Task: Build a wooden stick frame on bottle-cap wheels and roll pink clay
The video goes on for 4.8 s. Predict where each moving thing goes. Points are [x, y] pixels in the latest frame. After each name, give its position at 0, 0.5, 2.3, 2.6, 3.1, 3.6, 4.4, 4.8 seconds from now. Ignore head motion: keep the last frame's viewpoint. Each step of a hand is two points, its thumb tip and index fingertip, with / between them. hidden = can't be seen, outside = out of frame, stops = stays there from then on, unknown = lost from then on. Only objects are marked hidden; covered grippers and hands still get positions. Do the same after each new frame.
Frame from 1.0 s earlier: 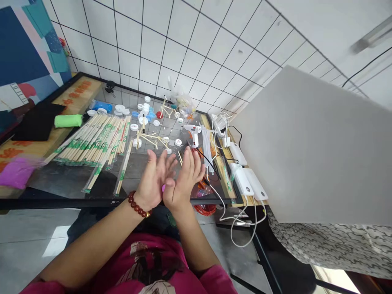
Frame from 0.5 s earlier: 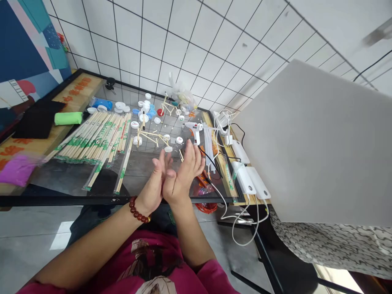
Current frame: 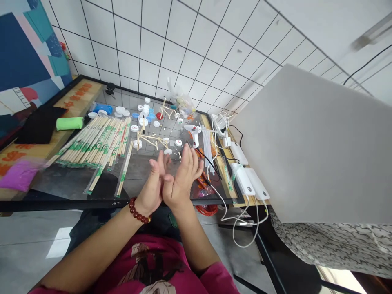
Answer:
small pink clay piece: [164, 185] [164, 184] [160, 182] [157, 181] [163, 173] [168, 176] stops
left hand: [149, 159]/[165, 152] [149, 157]/[173, 154] [151, 156]/[173, 152] [151, 151]/[172, 155] [171, 177]/[168, 174] [170, 173]/[168, 174] [164, 172]/[166, 174] [164, 174]/[166, 176]
right hand: [167, 174]/[189, 143] [185, 163]/[190, 141] [166, 162]/[161, 153] [159, 182]/[158, 177] [171, 176]/[164, 170] [168, 176]/[162, 171] [164, 176]/[163, 172] [164, 177]/[161, 175]

